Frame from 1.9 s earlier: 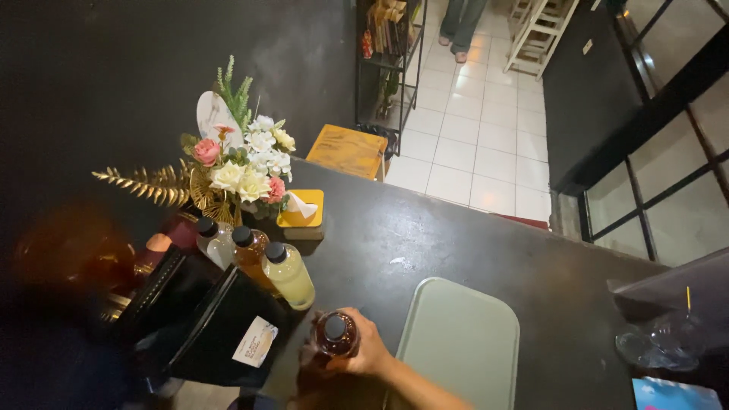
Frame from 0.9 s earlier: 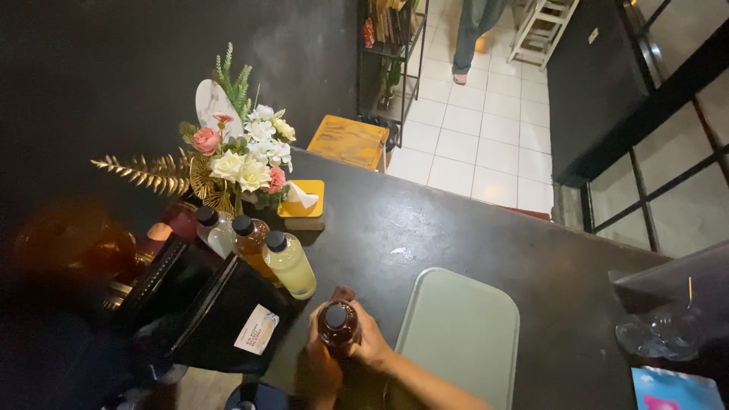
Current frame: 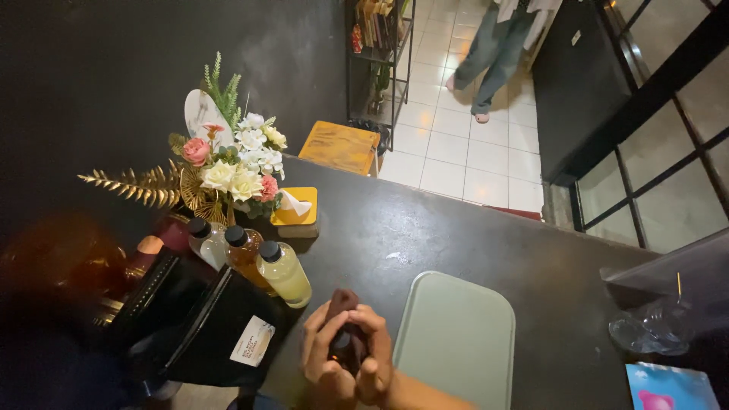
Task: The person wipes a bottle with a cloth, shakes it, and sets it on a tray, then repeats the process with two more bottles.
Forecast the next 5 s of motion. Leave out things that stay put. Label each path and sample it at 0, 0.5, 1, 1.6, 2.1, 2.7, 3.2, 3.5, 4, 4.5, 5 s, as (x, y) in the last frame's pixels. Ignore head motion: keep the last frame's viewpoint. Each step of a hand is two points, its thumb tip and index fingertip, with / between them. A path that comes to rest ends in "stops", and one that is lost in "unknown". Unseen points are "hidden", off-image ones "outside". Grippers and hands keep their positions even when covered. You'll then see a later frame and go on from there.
full amber syrup bottle: (344, 345) (341, 331) (339, 336) (349, 334) (346, 326) (353, 324) (354, 336) (350, 322) (356, 318) stops
brown cloth: (343, 310) (333, 297) (358, 314) (384, 331) (347, 354) (358, 354) (338, 311) (364, 354) (367, 351) (356, 357) (358, 355)
left hand: (328, 356)/(338, 312) (331, 347)/(330, 308) (367, 347)/(331, 313) (349, 355)/(356, 334) (334, 341)/(354, 326) (323, 333)/(360, 324) (318, 334)/(356, 317) (312, 332)/(355, 316) (341, 318)/(367, 319) stops
right hand: (371, 362)/(351, 316) (372, 325)/(346, 306) (365, 303)/(355, 318) (405, 275)/(388, 281) (353, 400)/(331, 379) (356, 400)/(331, 386) (355, 336)/(340, 321) (371, 409)/(346, 400) (363, 396)/(336, 400) (351, 387)/(343, 371) (348, 400)/(338, 382)

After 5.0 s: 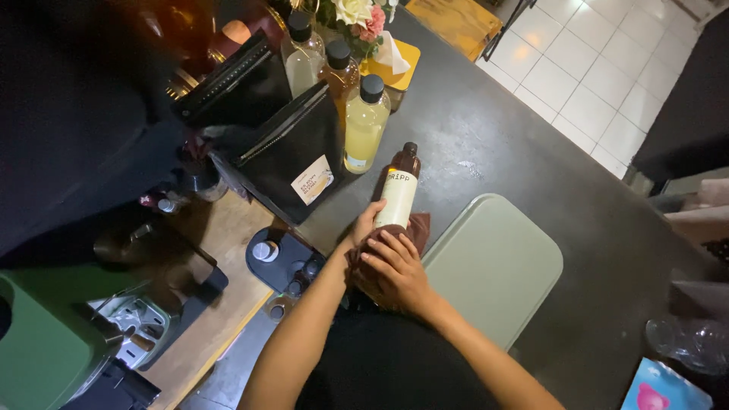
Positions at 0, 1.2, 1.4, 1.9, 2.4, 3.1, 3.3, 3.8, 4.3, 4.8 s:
full amber syrup bottle: (396, 203) (401, 199) (403, 201) (401, 204) (398, 199) (419, 211) (418, 207) (398, 212) (393, 200) (393, 161)
brown cloth: (394, 243) (389, 245) (388, 251) (393, 249) (392, 242) (422, 208) (455, 200) (457, 239) (474, 223) (474, 223)
left hand: (383, 199)/(404, 213) (386, 197)/(405, 209) (387, 204)/(403, 213) (384, 197)/(406, 203) (383, 196)/(404, 203) (403, 226)/(398, 193) (419, 234)/(399, 189) (396, 235)/(384, 194) (389, 223)/(374, 199) (382, 196)/(369, 172)
right hand: (368, 276)/(368, 257) (373, 262)/(372, 248) (388, 272)/(378, 251) (384, 260)/(380, 244) (395, 270)/(379, 245) (427, 208)/(452, 176) (444, 206)/(446, 186) (476, 221)/(519, 215) (393, 226)/(404, 205) (394, 191)/(399, 168)

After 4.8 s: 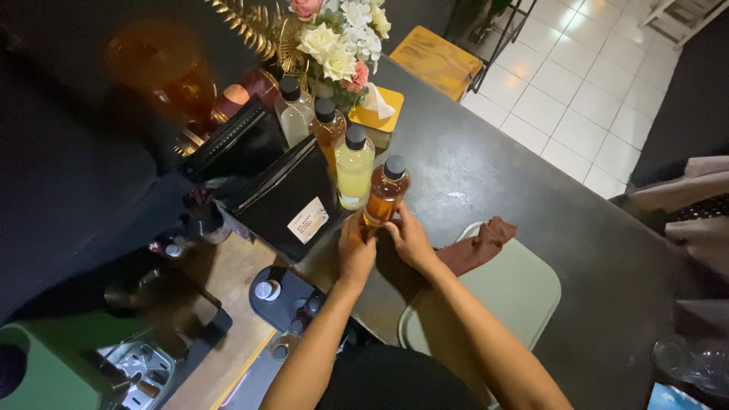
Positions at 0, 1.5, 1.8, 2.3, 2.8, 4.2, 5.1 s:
brown cloth: (476, 247) (476, 247) (476, 247) (476, 247) (476, 247) (286, 342) (253, 336)
partly filled clear syrup bottle: (296, 328) (296, 328) (296, 328) (290, 373) (227, 354) (235, 358) outside
left hand: (376, 228)/(362, 207) (305, 355)/(293, 346) (302, 377)/(283, 368) (317, 369)/(293, 360) (245, 376)/(231, 350) outside/(255, 372) outside
right hand: (387, 223)/(390, 200) (318, 338)/(313, 328) (311, 371)/(296, 345) (269, 385)/(269, 364) (227, 368)/(212, 343) outside (226, 397)/(186, 393)

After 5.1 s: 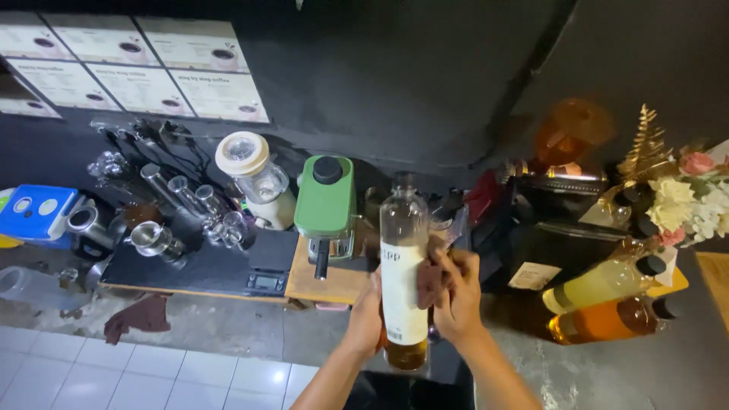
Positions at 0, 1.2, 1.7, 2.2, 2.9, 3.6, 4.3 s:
brown cloth: (431, 280) (444, 270) (423, 322) (451, 250) (452, 285) (484, 276) (438, 275)
partly filled clear syrup bottle: (404, 279) (424, 285) (412, 278) (427, 295) (421, 306) (426, 312) (400, 274)
left hand: (375, 276)/(400, 259) (401, 277)/(418, 271) (384, 274)/(410, 257) (429, 328)/(421, 265) (400, 306)/(418, 285) (403, 293)/(434, 301) (391, 289)/(396, 257)
right hand: (440, 286)/(438, 262) (454, 287)/(453, 258) (434, 329)/(427, 315) (449, 260)/(449, 242) (447, 297)/(466, 257) (479, 283)/(443, 257) (429, 268)/(425, 259)

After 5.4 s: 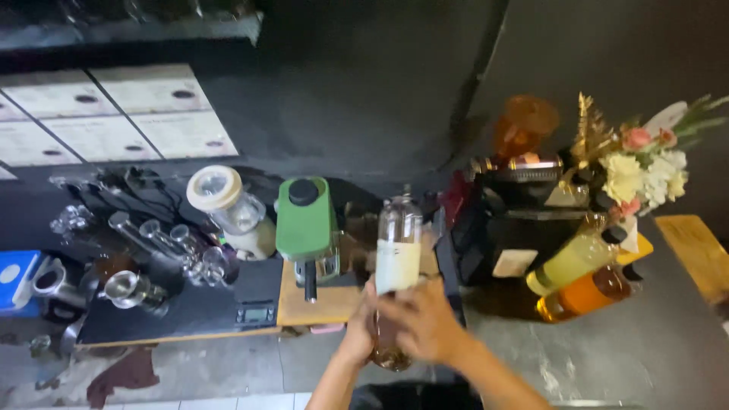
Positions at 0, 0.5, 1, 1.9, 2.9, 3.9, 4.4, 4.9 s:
brown cloth: (393, 319) (396, 345) (401, 314) (426, 283) (418, 295) (409, 302) (399, 312) (404, 296)
partly filled clear syrup bottle: (396, 279) (409, 277) (395, 272) (411, 285) (404, 270) (396, 260) (382, 266) (387, 265)
left hand: (366, 287)/(390, 280) (377, 292)/(395, 276) (376, 283)/(394, 274) (394, 297)/(403, 292) (393, 302)/(387, 273) (383, 285)/(392, 279) (378, 289)/(382, 282) (372, 289)/(390, 281)
right hand: (400, 334)/(379, 300) (400, 348)/(388, 323) (407, 322)/(393, 301) (423, 288)/(431, 248) (421, 302)/(434, 262) (413, 305)/(417, 269) (403, 309)/(406, 276) (405, 298)/(412, 264)

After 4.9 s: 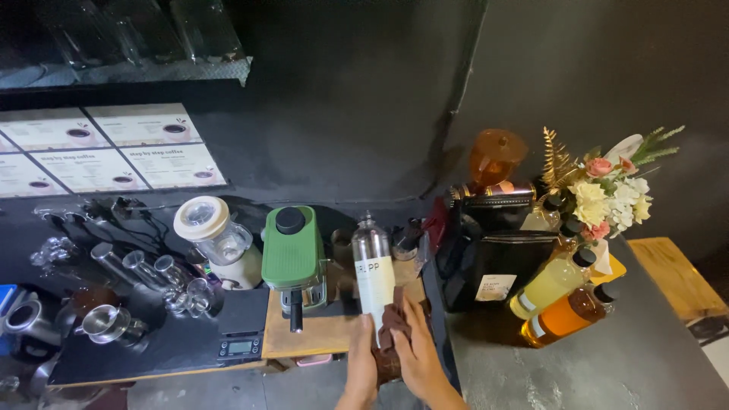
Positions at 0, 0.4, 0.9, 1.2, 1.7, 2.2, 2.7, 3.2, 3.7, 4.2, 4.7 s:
brown cloth: (394, 326) (395, 328) (410, 319) (403, 324) (384, 299) (368, 347) (370, 325) (375, 323) (379, 319) (385, 306) (384, 315)
partly filled clear syrup bottle: (377, 296) (390, 300) (388, 297) (394, 300) (386, 319) (374, 299) (376, 304) (389, 312) (388, 311) (391, 307) (387, 301)
left hand: (363, 320)/(380, 312) (377, 322)/(381, 312) (376, 322)/(380, 307) (374, 321)/(387, 311) (356, 327)/(384, 325) (356, 324)/(369, 302) (356, 320)/(376, 306) (367, 328)/(378, 313) (364, 327)/(373, 313) (368, 323)/(379, 311) (366, 321)/(380, 309)
right hand: (396, 328)/(402, 294) (397, 327)/(396, 292) (406, 322)/(404, 291) (401, 332)/(395, 299) (381, 315)/(364, 286) (380, 351)/(363, 328) (383, 333)/(371, 315) (385, 332)/(373, 313) (386, 334)/(377, 312) (386, 317)/(382, 298) (390, 331)/(382, 306)

